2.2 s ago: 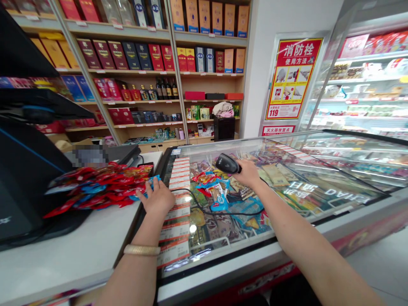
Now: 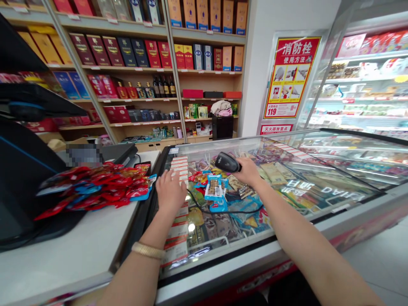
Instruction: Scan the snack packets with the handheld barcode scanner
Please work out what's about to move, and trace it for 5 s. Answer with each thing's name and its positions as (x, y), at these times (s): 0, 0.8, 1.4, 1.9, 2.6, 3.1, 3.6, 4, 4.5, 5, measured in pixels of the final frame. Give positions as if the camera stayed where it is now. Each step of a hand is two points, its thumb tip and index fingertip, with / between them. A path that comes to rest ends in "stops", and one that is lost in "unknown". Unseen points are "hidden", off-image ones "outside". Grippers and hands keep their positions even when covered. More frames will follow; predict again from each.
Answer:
black handheld barcode scanner: (228, 163) (227, 166) (227, 165) (224, 164) (215, 171) (232, 157) (233, 158) (230, 160) (230, 158) (216, 172)
blue snack packet: (143, 189) (144, 186) (142, 182) (177, 167) (187, 171) (203, 175) (210, 180) stops
red snack packet: hidden hidden hidden hidden hidden hidden hidden (127, 179) (155, 161) (173, 168)
left hand: (182, 182)/(180, 173) (166, 189)/(156, 182) (164, 183)/(155, 168) (179, 177)/(165, 159) (184, 182)/(182, 173) (196, 184)/(203, 176) (167, 179)/(165, 169) (148, 185)/(137, 171) (160, 169)/(152, 162) (170, 174)/(165, 167)
right hand: (230, 171)/(231, 167) (230, 174)/(229, 169) (231, 173)/(230, 169) (223, 174)/(225, 168) (219, 181)/(217, 173) (232, 166)/(234, 161) (233, 167)/(235, 162) (233, 169)/(233, 164) (230, 167)/(231, 163) (222, 179)/(219, 171)

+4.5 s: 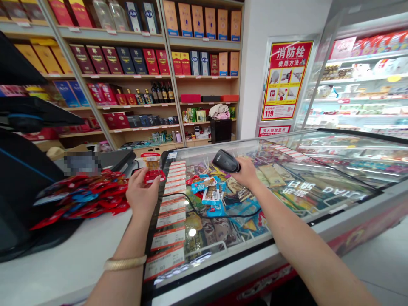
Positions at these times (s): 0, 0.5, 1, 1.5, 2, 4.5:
black handheld barcode scanner: (227, 162) (213, 176) (212, 178) (235, 158) (232, 160) (217, 172)
red snack packet: (152, 167) (172, 174) (173, 175) (200, 179) stops
red snack packet: hidden hidden hidden hidden (139, 184) (178, 173)
left hand: (157, 175)/(150, 168) (168, 180)/(163, 173) (169, 180)/(165, 173) (191, 187)/(199, 181) (165, 189)/(164, 182) (167, 178)/(167, 174)
right hand: (227, 171)/(229, 166) (219, 183)/(217, 175) (219, 185)/(215, 176) (235, 167)/(238, 164) (234, 168)/(236, 164) (222, 179)/(219, 171)

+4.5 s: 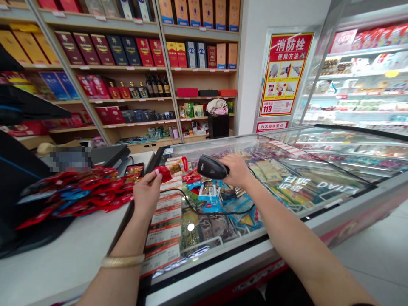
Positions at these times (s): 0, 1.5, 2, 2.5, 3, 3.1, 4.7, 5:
black handheld barcode scanner: (213, 168) (224, 160) (223, 160) (218, 161) (205, 177) (205, 178) (220, 162) (220, 161)
red snack packet: (172, 169) (181, 181) (181, 181) (181, 181) (181, 181) (181, 181) hidden hidden
red snack packet: hidden hidden (127, 175) (143, 173) (159, 170) (160, 170) (185, 179) (185, 179)
red snack packet: hidden hidden hidden hidden hidden hidden (140, 182) (149, 172)
left hand: (161, 174)/(161, 171) (140, 197)/(139, 189) (138, 186)/(131, 171) unknown
right hand: (218, 175)/(216, 167) (225, 168)/(229, 164) (225, 169)/(227, 164) (220, 171)/(221, 164) (212, 184)/(208, 174) (212, 184)/(207, 175) (222, 171)/(224, 166) (222, 171)/(223, 165)

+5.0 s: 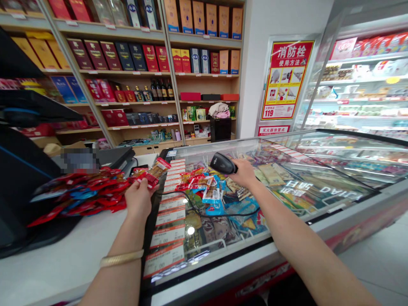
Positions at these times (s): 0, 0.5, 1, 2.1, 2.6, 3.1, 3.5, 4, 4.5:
black handheld barcode scanner: (224, 164) (212, 178) (210, 180) (223, 166) (221, 168) (220, 168) (216, 171) (214, 177) (221, 167)
red snack packet: (155, 173) (173, 178) hidden (189, 182) (189, 182) (189, 182) hidden hidden hidden
red snack packet: hidden hidden hidden hidden (129, 176) (168, 165) (179, 175) (178, 175) (186, 183)
left hand: (146, 178)/(150, 179) (162, 176)/(165, 176) unknown
right hand: (225, 174)/(226, 168) (218, 185)/(215, 177) (216, 187)/(212, 179) (225, 174)/(226, 169) (226, 176)/(224, 170) (225, 176)/(222, 168) (220, 180)/(219, 172) (218, 184)/(217, 178) (224, 176)/(222, 168)

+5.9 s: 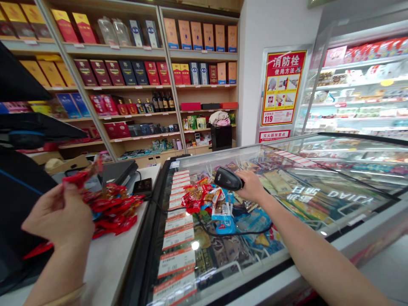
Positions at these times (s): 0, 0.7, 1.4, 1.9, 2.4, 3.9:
black handheld barcode scanner: (229, 179) (223, 188) (229, 180) (229, 180) (228, 182) (221, 189)
red snack packet: (119, 191) (179, 180) (190, 194) (195, 199) (195, 199) hidden
red snack packet: hidden hidden hidden (106, 191) (109, 177) (183, 189)
right hand: (233, 187)/(232, 181) (228, 195)/(226, 186) (233, 187)/(232, 183) (232, 187)/(232, 181) (232, 188)/(231, 182) (226, 197)/(225, 190)

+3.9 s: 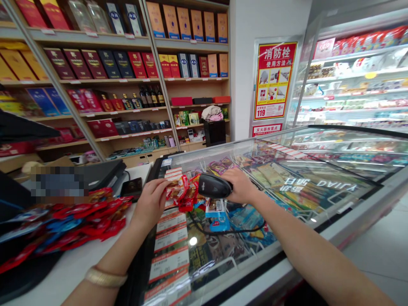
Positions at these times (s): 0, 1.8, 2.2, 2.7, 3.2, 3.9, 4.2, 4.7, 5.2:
black handheld barcode scanner: (215, 186) (222, 175) (212, 191) (212, 191) (226, 172) (227, 173) (227, 172) (224, 174) (215, 185)
red snack packet: (175, 188) (168, 199) hidden hidden hidden hidden hidden hidden hidden
red snack packet: hidden hidden (163, 193) (165, 194) (185, 193) (173, 212) stops
red snack packet: hidden hidden hidden hidden hidden hidden (107, 183) (134, 184) (153, 189)
right hand: (220, 194)/(218, 186) (226, 183)/(224, 175) (219, 196)/(214, 188) (220, 196)/(215, 188) (229, 180)/(227, 171) (231, 180)/(230, 175) (231, 180)/(229, 176) (227, 182)/(225, 174) (219, 192)/(218, 184)

